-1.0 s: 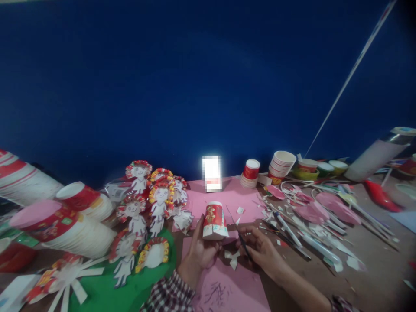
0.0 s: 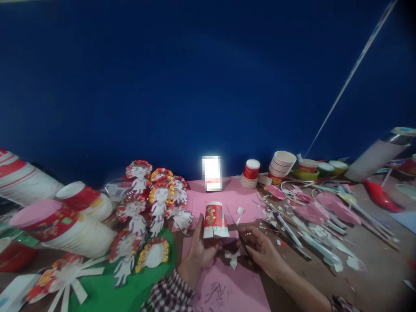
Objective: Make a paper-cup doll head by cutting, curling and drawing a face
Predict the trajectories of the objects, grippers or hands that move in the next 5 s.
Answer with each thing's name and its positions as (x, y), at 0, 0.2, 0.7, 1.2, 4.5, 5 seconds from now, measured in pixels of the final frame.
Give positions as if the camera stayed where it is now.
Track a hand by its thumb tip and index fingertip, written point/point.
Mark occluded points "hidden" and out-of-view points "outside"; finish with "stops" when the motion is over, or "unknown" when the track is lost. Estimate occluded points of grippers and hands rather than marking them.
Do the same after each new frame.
red and white paper cup with cut rim: (215, 221) (214, 220) (214, 218) (209, 214) (217, 217) (218, 217)
black-handled scissors: (239, 232) (239, 232) (239, 236) (237, 239) (240, 252) (241, 251)
left hand: (205, 216)/(217, 221) (204, 217)/(214, 221) (204, 214)/(214, 212) (200, 212)/(212, 212) (215, 229)/(209, 215) (213, 220)/(204, 208)
right hand: (239, 243)/(239, 234) (239, 244)/(239, 234) (239, 248)/(238, 234) (237, 258)/(236, 237) (235, 261)/(232, 252) (235, 260)/(233, 251)

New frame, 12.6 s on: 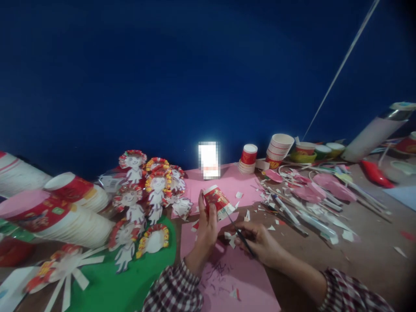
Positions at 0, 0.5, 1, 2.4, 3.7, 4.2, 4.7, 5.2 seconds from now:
red and white paper cup with cut rim: (218, 202) (221, 203) (223, 205) (226, 207) (213, 199) (209, 202) stops
left hand: (210, 204)/(199, 193) (213, 205)/(202, 194) (216, 206)/(206, 193) (223, 207)/(211, 194) (208, 203)/(209, 198) (200, 197)/(209, 195) unknown
right hand: (232, 241)/(230, 234) (231, 240)/(230, 235) (232, 236)/(230, 229) (232, 234)/(238, 231) (230, 243)/(229, 236) stops

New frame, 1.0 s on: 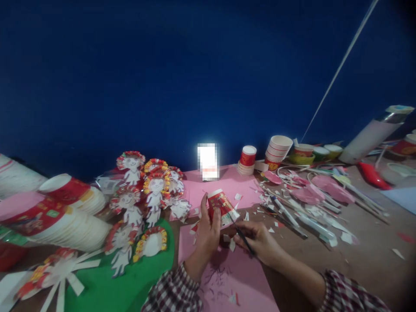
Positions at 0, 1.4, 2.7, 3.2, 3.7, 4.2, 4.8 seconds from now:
red and white paper cup with cut rim: (222, 207) (225, 209) (212, 201) (208, 204) stops
black-handled scissors: (237, 228) (239, 227) (236, 235) (235, 236) (235, 237) (235, 239) (276, 223)
left hand: (216, 209)/(205, 195) (222, 210)/(210, 196) (207, 205)/(208, 200) (199, 199)/(208, 197) unknown
right hand: (231, 239)/(229, 232) (231, 236)/(238, 234) (229, 246)/(228, 239) (229, 248)/(228, 240) (229, 248)/(227, 240) (229, 250)/(227, 240) (266, 224)/(263, 220)

